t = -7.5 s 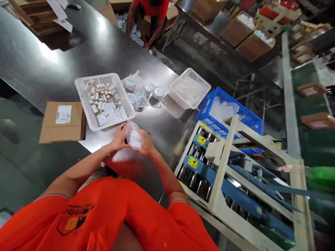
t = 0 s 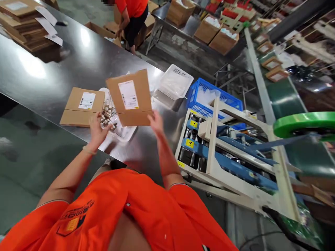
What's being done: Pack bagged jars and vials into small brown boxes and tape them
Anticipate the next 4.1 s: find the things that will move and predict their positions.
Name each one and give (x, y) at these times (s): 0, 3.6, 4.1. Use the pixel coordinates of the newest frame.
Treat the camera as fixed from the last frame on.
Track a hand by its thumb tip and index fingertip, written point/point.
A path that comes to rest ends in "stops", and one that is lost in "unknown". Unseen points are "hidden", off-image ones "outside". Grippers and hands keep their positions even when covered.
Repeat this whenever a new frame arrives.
small brown cardboard box: (131, 98) (150, 138) (155, 140)
jar in clear plastic bag: hidden (142, 101) (149, 106)
left hand: (110, 123)/(100, 113) (148, 146)/(155, 139) (145, 146)/(152, 135)
right hand: (148, 117)/(145, 112) (142, 108)/(140, 101) (146, 116)/(146, 107)

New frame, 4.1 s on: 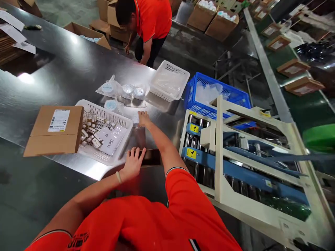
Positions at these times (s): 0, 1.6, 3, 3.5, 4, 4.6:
white printed sachet: (111, 140) (111, 140) (135, 136) (143, 157) (149, 159) hidden
right hand: (136, 126)/(137, 115) (93, 145)/(95, 142) (141, 136)/(140, 133) unknown

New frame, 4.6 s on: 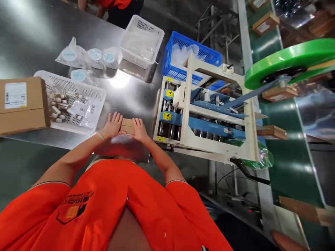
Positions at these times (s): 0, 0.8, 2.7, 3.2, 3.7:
small brown cardboard box: (127, 127) (175, 100) hidden hidden hidden
small brown cardboard box: (21, 105) (21, 105) (135, 123) (132, 130) (135, 129)
left hand: (128, 131)/(123, 118) (173, 112)/(175, 96) unknown
right hand: (130, 138)/(130, 120) (145, 127)/(147, 126) (145, 129)/(142, 118) (134, 145)/(130, 145) (132, 135)/(133, 137)

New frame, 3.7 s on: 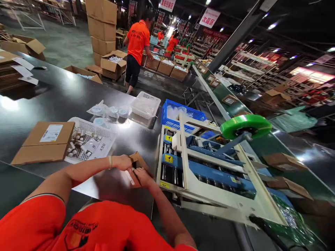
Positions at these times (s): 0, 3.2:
small brown cardboard box: (138, 169) (135, 160)
jar in clear plastic bag: (99, 122) (131, 159)
left hand: (130, 170)/(129, 168) (131, 169)/(133, 151)
right hand: (134, 176)/(135, 178) (128, 169)/(128, 156)

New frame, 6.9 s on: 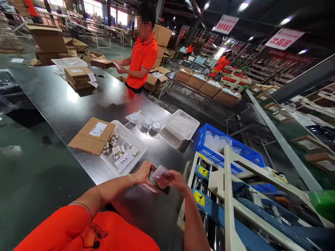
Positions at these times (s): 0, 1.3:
small brown cardboard box: (159, 180) (154, 175)
left hand: (156, 187)/(154, 171) (146, 170)/(148, 164)

